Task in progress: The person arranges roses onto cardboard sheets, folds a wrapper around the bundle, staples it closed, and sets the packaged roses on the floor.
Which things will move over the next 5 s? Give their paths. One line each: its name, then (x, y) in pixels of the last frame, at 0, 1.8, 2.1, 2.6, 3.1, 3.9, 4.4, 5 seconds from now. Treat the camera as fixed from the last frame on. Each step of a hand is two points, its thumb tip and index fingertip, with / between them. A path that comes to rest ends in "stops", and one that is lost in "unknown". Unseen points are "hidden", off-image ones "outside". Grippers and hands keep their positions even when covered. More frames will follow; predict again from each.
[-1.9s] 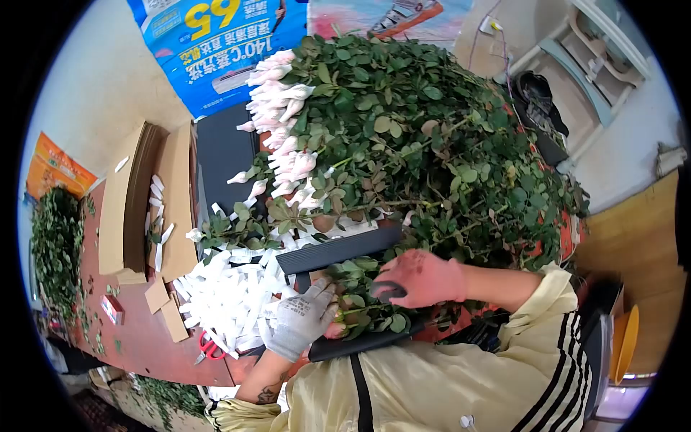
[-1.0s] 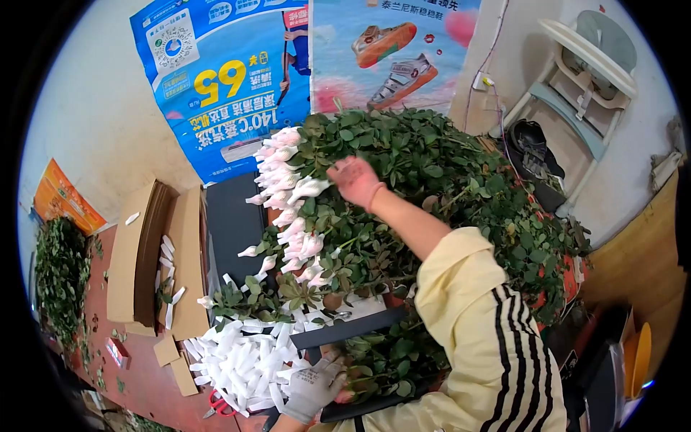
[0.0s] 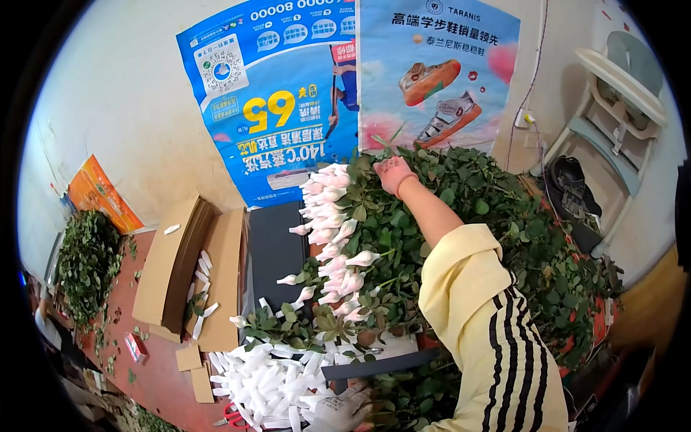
pink long-stemmed rose: hidden hidden hidden hidden hidden (664, 148) (436, 367) (407, 341)
rose with white mesh sleeve: hidden (605, 140) (656, 191) (547, 191) (437, 274) stops
left hand: (366, 407)/(367, 389) (396, 238)/(400, 216) (398, 237)/(402, 209) (370, 241)/(361, 229) (370, 205)/(366, 193) (376, 233)/(371, 219) outside/(332, 395) (310, 405)/(271, 366)
right hand: (386, 173)/(383, 169) (631, 137)/(629, 129) unknown

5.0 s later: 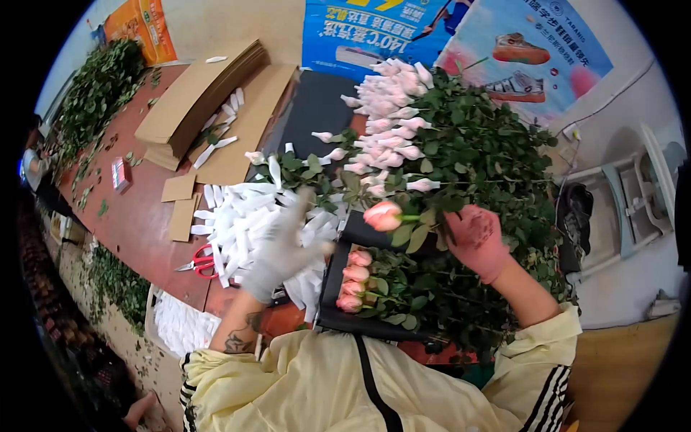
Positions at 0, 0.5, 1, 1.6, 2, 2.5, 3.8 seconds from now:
pink long-stemmed rose: (437, 221) (481, 280) (586, 243) (411, 259) (408, 257) (408, 263) (405, 263)
left hand: (329, 247)/(305, 190) (470, 294)/(471, 248) (397, 264)/(408, 218) (375, 304)/(372, 269) (370, 306)/(369, 276) (366, 305)/(369, 273) (356, 266)/(363, 262)
right hand: (447, 237)/(444, 217) (479, 286)/(481, 249) (611, 262)/(622, 251) (391, 272)/(378, 257) (381, 270)/(371, 255) (386, 268)/(377, 257) (380, 290)/(380, 284)

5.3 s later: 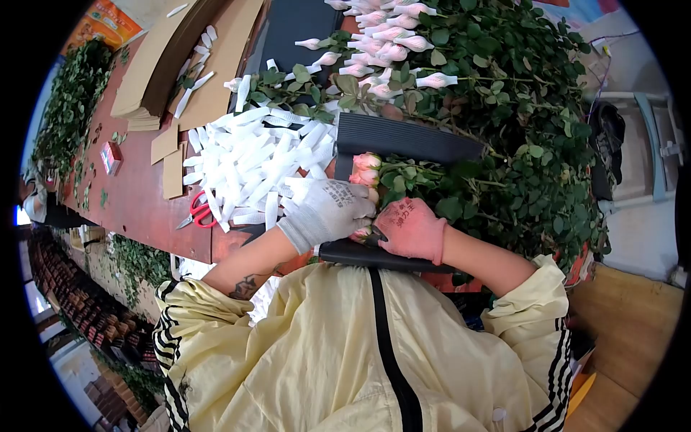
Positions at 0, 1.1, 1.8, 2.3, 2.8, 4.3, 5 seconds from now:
black corrugated wrapper sheet: (405, 140) (405, 140) (394, 202) (384, 241) (396, 190) stops
left hand: (367, 221)/(366, 215) (187, 143)/(178, 136) (322, 281)/(320, 273) (295, 277)/(306, 275) (354, 173)/(347, 144) (333, 164)/(311, 146) (203, 154)/(188, 147)
right hand: (383, 243)/(389, 229) (445, 235)/(442, 201) (459, 286)/(460, 258) (428, 289)/(424, 263) (397, 227)/(387, 201) (395, 231)/(383, 201) (389, 220)/(380, 184)

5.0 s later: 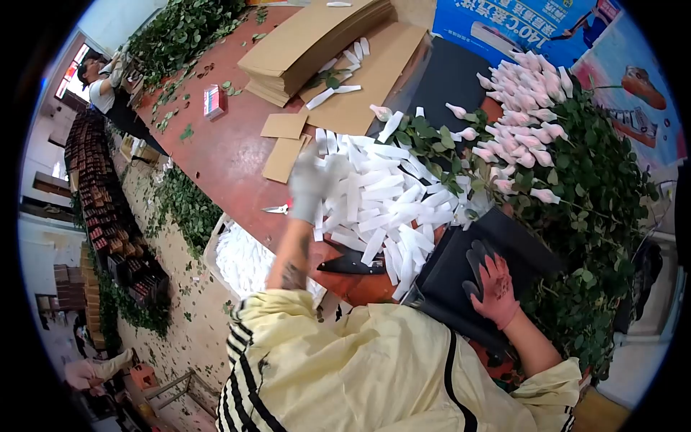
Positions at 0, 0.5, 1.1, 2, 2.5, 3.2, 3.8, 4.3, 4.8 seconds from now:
small brown cardboard rectangle: (282, 160) (273, 159) (294, 136) (294, 140) (289, 136) (471, 304) (476, 294) (482, 286) (474, 276)
small brown cardboard rectangle: hidden (291, 156) hidden hidden (312, 109) (420, 271) (338, 196) (279, 143) (279, 143)
left hand: (339, 163)/(327, 147) (270, 166)/(250, 156) (299, 155)/(283, 136) (297, 164)/(273, 148) (265, 148)/(287, 153) (432, 319)/(440, 276) (421, 241)/(408, 227) (462, 246)/(448, 248) (461, 323)/(474, 284)
right hand: (471, 296)/(479, 265) (471, 296)/(479, 264) (470, 294)/(478, 263) (470, 297)/(480, 264) (470, 297)/(480, 261) (488, 305)/(477, 278) (495, 300)/(481, 278) (500, 292)/(497, 296) (486, 285)/(493, 284)

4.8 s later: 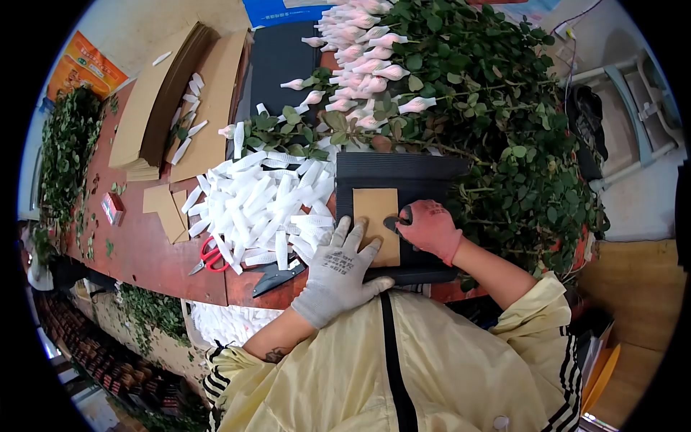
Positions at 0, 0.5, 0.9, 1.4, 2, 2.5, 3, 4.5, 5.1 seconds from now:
black stapler: (279, 278) (279, 278) (280, 277) (285, 276) (266, 205) (295, 175) (255, 206) hidden hidden
bunch of mesh-sleeved roses: hidden hidden hidden hidden hidden hidden hidden (452, 79) (463, 3)
left hand: (384, 278)/(374, 235) (351, 282)/(343, 250) (272, 299)/(255, 275) (295, 306)/(311, 295) (255, 222)/(238, 185) (289, 189)/(267, 157) (263, 223)/(238, 186) (402, 50)/(396, 34) (351, 26)/(353, 32)
right hand: (396, 225)/(406, 220) (394, 245)/(387, 225) (394, 243)/(387, 223) (391, 243)/(381, 221) (390, 245)/(381, 224) (389, 244)/(383, 227) (389, 247)/(381, 225) (452, 103)/(446, 83) (459, 15)/(462, 2)

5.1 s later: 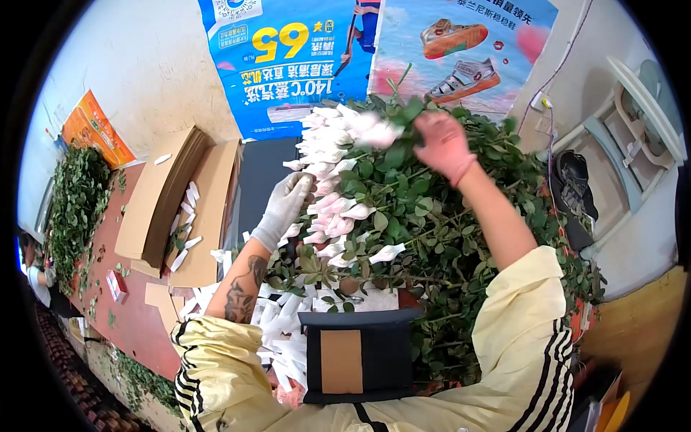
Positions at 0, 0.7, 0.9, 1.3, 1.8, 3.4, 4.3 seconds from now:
bunch of mesh-sleeved roses: (421, 127) (402, 188) (407, 199) (528, 83) (492, 110) (430, 135) hidden
left hand: (309, 179)/(315, 180) (362, 214)/(369, 196) (357, 196)/(369, 194) (352, 164)/(349, 152) (357, 168)/(353, 154) (385, 114)/(390, 125) (374, 162)/(371, 126)
right hand: (417, 144)/(420, 126) (400, 200)/(389, 177) (404, 205)/(399, 187) (513, 83)/(518, 75) (470, 116)/(475, 90) (425, 141)/(423, 126) unknown

